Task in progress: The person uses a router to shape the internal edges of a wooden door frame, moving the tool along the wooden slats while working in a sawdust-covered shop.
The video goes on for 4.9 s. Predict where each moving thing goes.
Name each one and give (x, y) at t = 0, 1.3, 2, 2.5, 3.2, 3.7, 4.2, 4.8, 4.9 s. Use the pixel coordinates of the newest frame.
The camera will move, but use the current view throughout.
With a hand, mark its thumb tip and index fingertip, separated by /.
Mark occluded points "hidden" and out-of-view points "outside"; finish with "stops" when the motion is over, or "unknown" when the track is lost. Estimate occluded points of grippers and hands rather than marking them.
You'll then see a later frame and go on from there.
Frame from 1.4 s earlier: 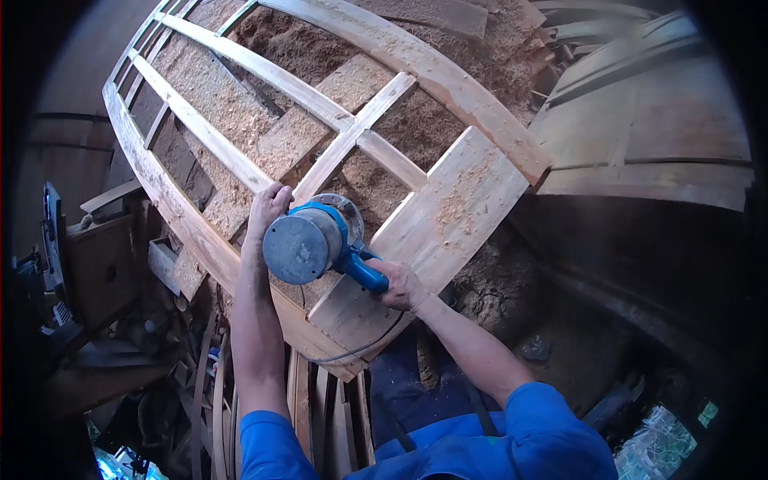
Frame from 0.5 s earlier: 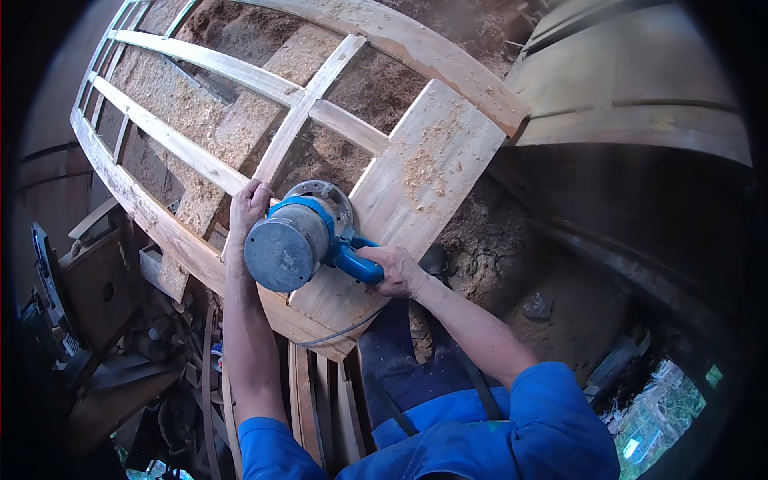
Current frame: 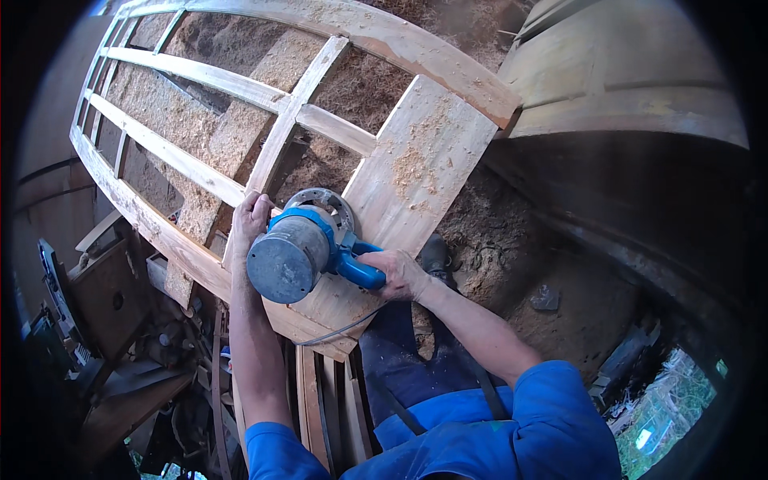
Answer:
blue and grey electric router: (302, 252) (313, 242) (310, 257) (307, 262) (278, 247) (262, 238) (293, 256) (319, 236) (316, 233)
left hand: (264, 195)/(268, 209) (277, 183)/(279, 196) (269, 203)/(272, 218) (263, 214)/(270, 226) (240, 203)/(248, 216) (229, 194)/(236, 208) (254, 209)/(260, 221) (277, 188)/(279, 200) (276, 183)/(278, 196)
right hand: (372, 287)/(357, 265) (385, 279)/(370, 257) (383, 289)/(366, 269) (385, 286)/(365, 268) (365, 274)/(339, 253) (350, 265)/(323, 243) (378, 283)/(351, 262) (382, 284)/(364, 259) (379, 281)/(365, 256)

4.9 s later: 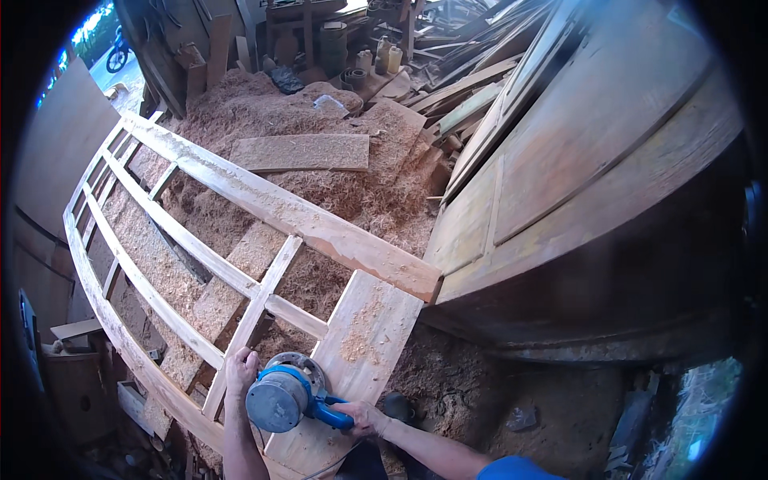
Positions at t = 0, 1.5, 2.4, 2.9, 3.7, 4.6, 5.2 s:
blue and grey electric router: (288, 395) (315, 346) (317, 339) (326, 340) (327, 346) (317, 371) (307, 389)
left hand: (253, 353)/(255, 363) (284, 299)/(284, 304) (278, 299)/(279, 305) (284, 300)/(284, 307) (287, 304)/(286, 311) (272, 328)/(272, 336) (262, 347)/(263, 355)
right hand: (345, 432)/(330, 413) (360, 389)/(357, 377) (360, 381)/(358, 369) (368, 383)/(366, 371) (370, 388)/(366, 373) (367, 406)/(355, 386) (363, 416)/(347, 396)

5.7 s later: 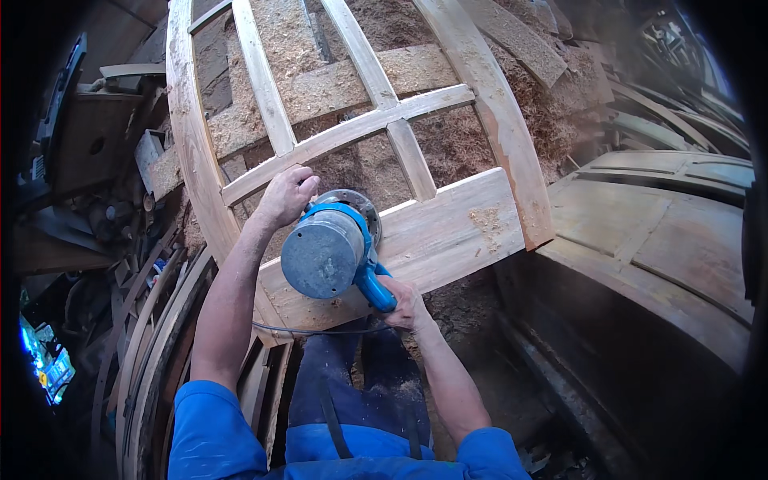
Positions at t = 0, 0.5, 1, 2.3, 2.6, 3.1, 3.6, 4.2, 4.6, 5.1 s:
blue and grey electric router: (332, 248) (324, 251) (392, 224) (413, 186) (408, 167) (398, 135) (392, 118) (403, 146) (411, 164) (421, 187)
left hand: (315, 179)/(308, 189) (312, 181)/(304, 194) (379, 151)/(367, 161) (390, 119)/(382, 125) (386, 103)/(379, 111) (380, 80)/(370, 88) (379, 71)/(375, 74) (382, 88)/(380, 92) (390, 99)/(389, 104) (399, 117)/(395, 123)
right hand: (376, 308)/(373, 286) (376, 308)/(370, 287) (423, 290)/(423, 259) (437, 256)/(436, 237) (431, 241)/(431, 221) (423, 214)/(423, 195) (419, 201)/(420, 183) (425, 226)/(428, 210) (430, 241)/(434, 224) (436, 259)/(438, 238)

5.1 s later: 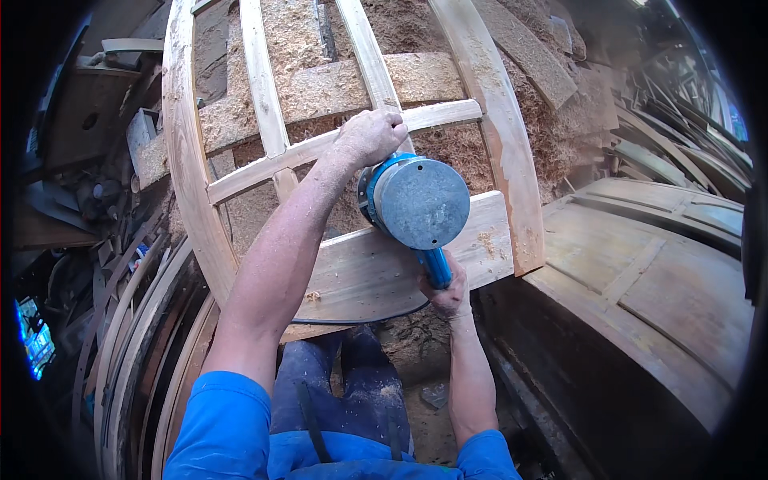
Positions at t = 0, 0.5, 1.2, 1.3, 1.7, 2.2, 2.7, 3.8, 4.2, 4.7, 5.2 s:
blue and grey electric router: (415, 205) (420, 228) (412, 224) (409, 221) (384, 211) (383, 200) (463, 153) (469, 142) (472, 148) (486, 158) (489, 162)
slatted wooden door frame: (322, 86) (322, 86) (322, 86) (322, 86) (322, 86) (322, 86) (322, 86) (322, 86) (322, 86) (322, 86) (316, 103)
left hand: (400, 129)/(395, 133) (408, 149)/(401, 154) (398, 146)/(388, 152) (393, 143)/(383, 151) (366, 133)/(357, 144) (385, 112)/(369, 124) (481, 90)/(466, 95) (498, 90)/(482, 92) (499, 89)/(477, 93) (324, 206)/(318, 201) (376, 253)/(350, 241)
right hand: (423, 279)/(427, 258) (427, 296)/(430, 277) (427, 294)/(430, 267) (425, 292)/(428, 262) (413, 281)/(412, 252) (402, 280)/(407, 251) (453, 231)/(462, 209) (451, 215)/(464, 195) (448, 222)/(462, 205) (450, 229)/(480, 214) (457, 225)/(478, 212)

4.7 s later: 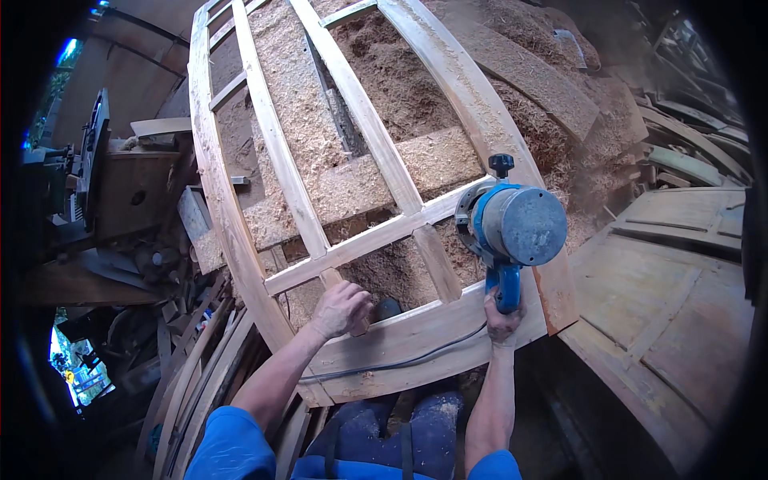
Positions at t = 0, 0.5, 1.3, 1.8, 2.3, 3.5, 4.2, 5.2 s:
blue and grey electric router: (514, 228) (518, 231) (473, 267) (469, 265) (468, 262) (467, 256) (464, 256) (419, 245)
slatted wooden door frame: (344, 186) (347, 188) (315, 198) (354, 159) stops
left hand: (369, 298)/(363, 292) (420, 330)/(398, 317) (373, 343)/(352, 336) (450, 162)/(446, 163) (489, 185)/(477, 195) (489, 175)/(479, 188) (486, 176)/(475, 190) (469, 175)/(456, 188)
right hand: (485, 301)/(511, 286) (492, 296)/(511, 283) (437, 325)/(451, 316) (433, 324)/(443, 319) (432, 320)/(443, 314) (429, 312)/(442, 304) (428, 313)/(440, 306) (398, 312)/(418, 294)

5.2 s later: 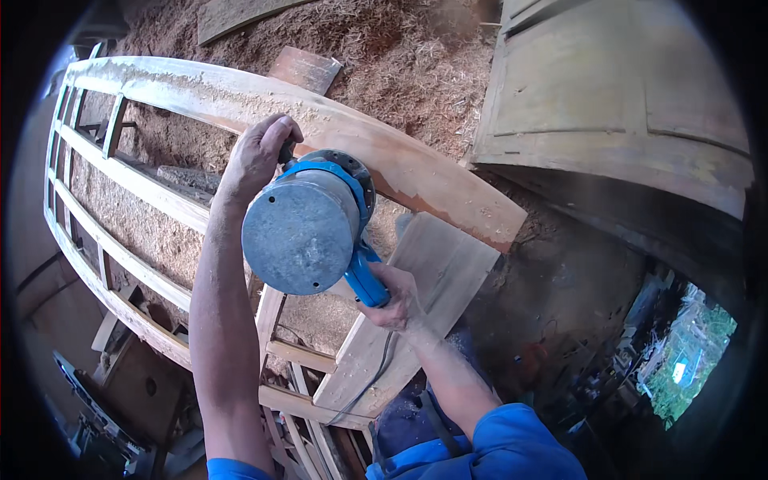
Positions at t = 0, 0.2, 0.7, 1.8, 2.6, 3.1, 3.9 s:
blue and grey electric router: (312, 227) (308, 220) (315, 206) (308, 224) (301, 264) (294, 278) (294, 257)
left hand: (288, 120)/(294, 142) (290, 111)/(295, 133) (302, 94)/(306, 119) (290, 117)/(295, 137) (274, 161)/(283, 180) (268, 173)/(277, 193) (270, 144)/(279, 166)
right hand: (361, 298)/(362, 265) (362, 293)/(362, 261) (364, 284)/(366, 250) (358, 296)/(361, 264) (353, 329)/(357, 297) (345, 338)/(344, 313) (350, 324)/(348, 292)

